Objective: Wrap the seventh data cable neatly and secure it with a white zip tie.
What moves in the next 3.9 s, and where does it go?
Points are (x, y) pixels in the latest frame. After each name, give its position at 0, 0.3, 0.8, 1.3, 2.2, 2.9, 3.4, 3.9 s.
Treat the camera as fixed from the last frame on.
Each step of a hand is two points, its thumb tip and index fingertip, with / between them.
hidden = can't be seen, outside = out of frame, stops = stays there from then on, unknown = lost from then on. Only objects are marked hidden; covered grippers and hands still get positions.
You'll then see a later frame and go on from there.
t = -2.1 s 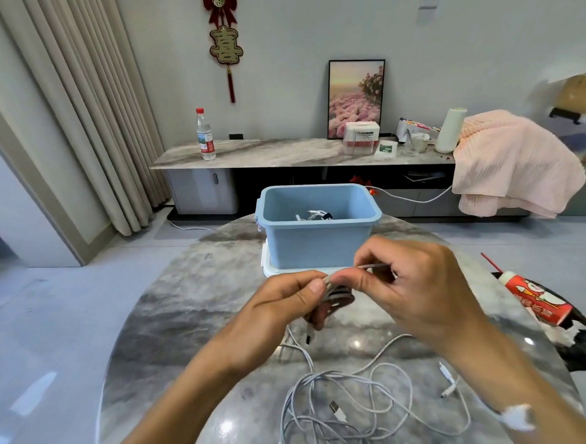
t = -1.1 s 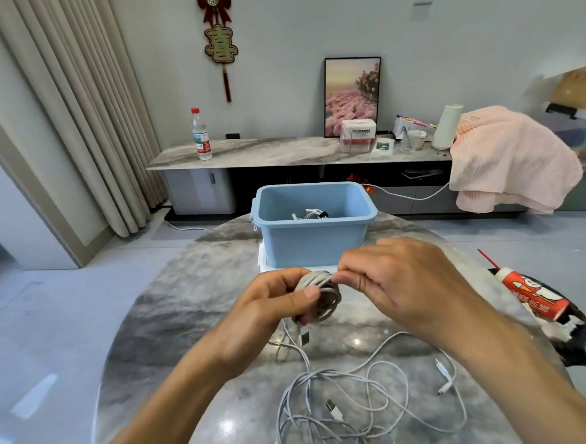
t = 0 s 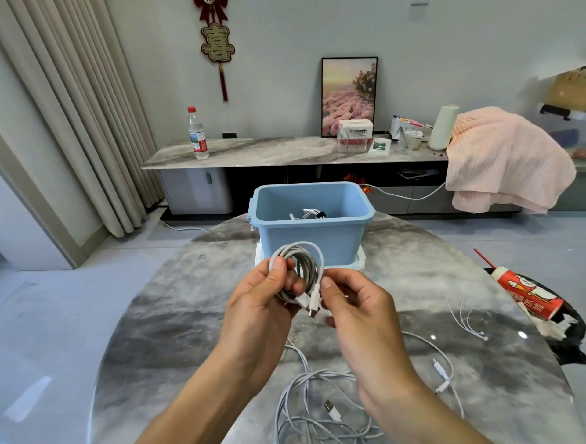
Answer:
coiled white USB cable: (298, 271) (280, 270) (290, 276) (302, 294) (305, 294) (335, 289) (326, 305) (318, 305)
left hand: (284, 258)/(293, 267) (263, 251)/(274, 261) (270, 254)/(288, 258) (294, 261)/(318, 273) (300, 280)/(320, 292) (324, 283)/(342, 276) (336, 319)/(339, 267) (312, 278)/(322, 271)
right hand: (324, 278)/(312, 273) (334, 291)/(300, 282) (318, 290)/(321, 289) (300, 314)/(304, 290) (290, 320)/(315, 299) (310, 286)/(319, 267) (338, 269)/(316, 282) (330, 266)/(308, 288)

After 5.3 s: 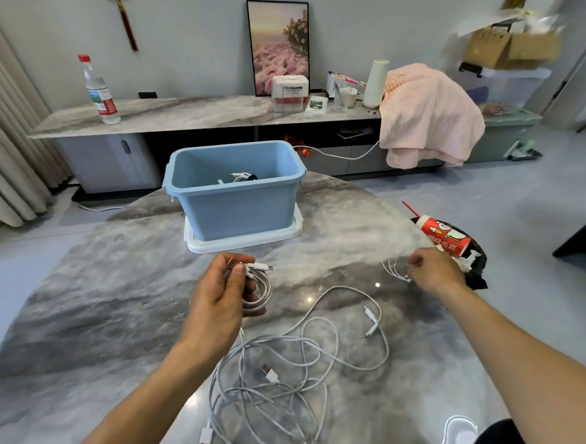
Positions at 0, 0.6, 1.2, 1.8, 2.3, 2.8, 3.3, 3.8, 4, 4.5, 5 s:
coiled white USB cable: (254, 287) (249, 285) (226, 268) (229, 267) (237, 270) (256, 287) (253, 278) (254, 280) (252, 281) (243, 273) (221, 260)
white zip tie: (396, 267) (384, 272) (282, 209) (205, 276) (205, 247) (211, 230) (234, 222) (240, 227) (230, 226) (219, 218) (198, 232)
left hand: (239, 264)/(254, 263) (234, 262)/(249, 261) (207, 247)/(222, 245) (214, 240)/(227, 241) (222, 245)/(236, 241) (239, 256)/(256, 253) (238, 250)/(254, 247) (238, 249)/(256, 243) (239, 253)/(252, 246) (230, 247)/(233, 210) (192, 247)/(217, 207)
right hand: (409, 270)/(403, 268) (390, 281)/(392, 284) (340, 220)/(340, 217) (284, 278)/(290, 280) (238, 246)/(252, 245) (256, 240)/(253, 244) (253, 233)/(251, 235) (263, 227)/(262, 231) (262, 222)/(258, 226) (253, 220)/(252, 223) (236, 234)/(243, 233)

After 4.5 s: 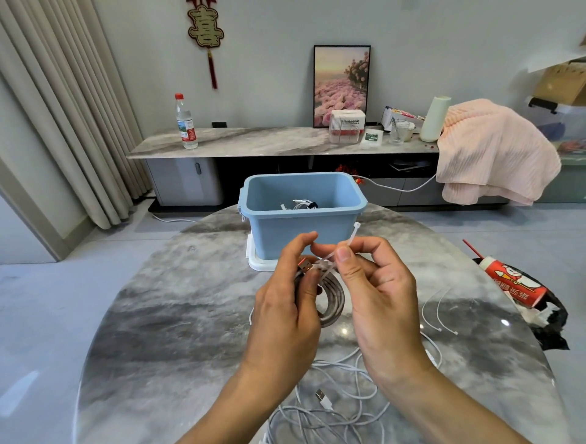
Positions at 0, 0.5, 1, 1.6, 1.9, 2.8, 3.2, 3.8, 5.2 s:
coiled white USB cable: (327, 296) (305, 281) (298, 278) (298, 279) (298, 279) (299, 280) (299, 279) (298, 280) (331, 304)
white zip tie: (341, 250) (326, 259) (321, 264) (321, 268) (321, 269) (322, 272) (322, 271) (322, 271) (358, 250)
left hand: (316, 271)/(323, 239) (281, 266)/(307, 235) (276, 262)/(303, 235) (275, 262)/(300, 237) (275, 261)/(300, 237) (276, 263)/(303, 239) (276, 263)/(302, 240) (275, 261)/(301, 240) (327, 278)/(336, 255)
right hand: (341, 250)/(339, 252) (329, 261)/(334, 260) (335, 261)/(329, 273) (324, 264)/(322, 279) (323, 266)/(323, 281) (333, 271)/(325, 288) (334, 269)/(324, 285) (324, 265)/(322, 273) (385, 219)/(386, 219)

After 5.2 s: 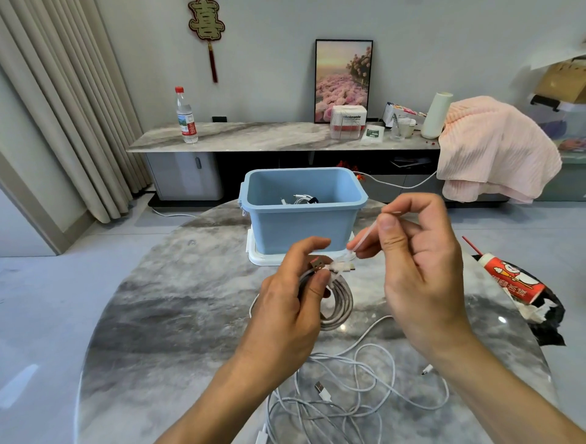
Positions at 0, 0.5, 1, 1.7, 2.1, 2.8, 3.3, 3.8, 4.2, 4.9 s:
coiled white USB cable: (331, 297) (324, 295) (329, 299) (333, 301) (339, 308) (322, 313) (324, 296) (318, 275) (285, 150) hidden
white zip tie: (359, 244) (325, 267) (349, 242) (357, 228) (365, 224) (352, 229) (371, 221) (351, 238) (333, 157) hidden
loose white data cable: (319, 406) (319, 406) (319, 406) (319, 406) (319, 406) (319, 406) (319, 406) (319, 406) (321, 414) (326, 429)
left hand: (328, 271)/(337, 248) (316, 262)/(327, 258) (321, 269)/(332, 259) (328, 272)/(333, 264) (341, 278)/(338, 275) (330, 281)/(343, 288) (341, 285)/(330, 267) (301, 257)/(303, 255) (257, 243)/(274, 245) (322, 373)/(305, 358)
right hand: (387, 213)/(388, 213) (335, 264)/(321, 256) (348, 238)/(351, 239) (334, 248)/(341, 257) (343, 240)/(352, 253) (329, 253)/(337, 266) (343, 241)/(348, 250) (326, 264)/(322, 258) (303, 170)/(293, 182) (379, 342)/(397, 349)

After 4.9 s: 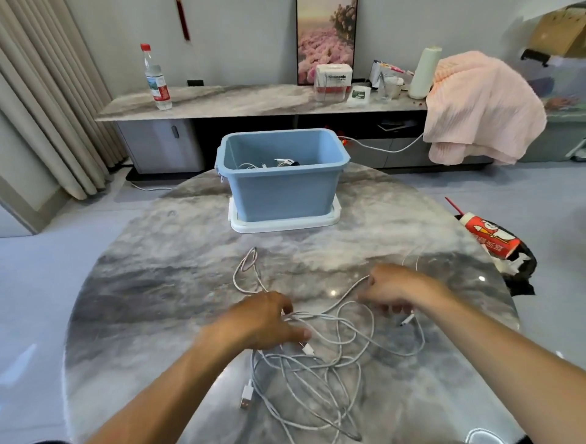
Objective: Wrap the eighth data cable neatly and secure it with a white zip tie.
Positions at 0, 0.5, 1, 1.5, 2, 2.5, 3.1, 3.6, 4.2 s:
long white data cable: (320, 318) (332, 279) (336, 218) (305, 247) (306, 231) (310, 227) (341, 179) (368, 268) (271, 203)
loose white data cable: (304, 377) (293, 323) (315, 349) (338, 334) stops
left hand: (304, 329)/(288, 317) (315, 277)/(301, 296) (284, 365)/(269, 359) (282, 221)/(304, 239) (262, 170)/(284, 232) (231, 177)/(248, 214) (279, 218)/(278, 240) (254, 200)/(268, 197) (249, 186)/(261, 176)
right hand: (361, 298)/(377, 305) (385, 293)/(387, 280) (405, 180)/(396, 172) (280, 285)/(263, 266) (306, 270)/(298, 277) (367, 265)/(340, 255) (367, 180)/(359, 179) (252, 259)/(252, 267) (289, 221)/(279, 236)

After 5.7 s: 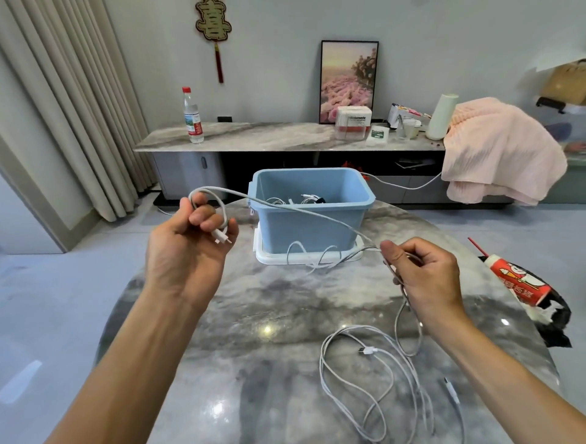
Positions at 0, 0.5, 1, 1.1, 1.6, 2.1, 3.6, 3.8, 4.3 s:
long white data cable: (320, 217) (356, 232) (364, 229) (362, 258) (362, 283) (376, 257) (276, 254) (294, 240) (311, 247)
left hand: (190, 196)/(196, 199) (192, 218)/(190, 215) (173, 239)/(170, 228) (177, 235)/(174, 224) (321, 253)/(331, 262) (271, 243)/(284, 252) (276, 235)/(281, 220) (298, 245)/(308, 242) (299, 233)/(317, 228)
right hand: (383, 244)/(391, 265) (447, 217)/(448, 237) (455, 209)/(454, 241) (441, 212)/(448, 255) (373, 232)/(371, 269) (456, 200)/(447, 230) (293, 298)/(293, 311) (304, 289)/(318, 306) (331, 251)/(321, 265)

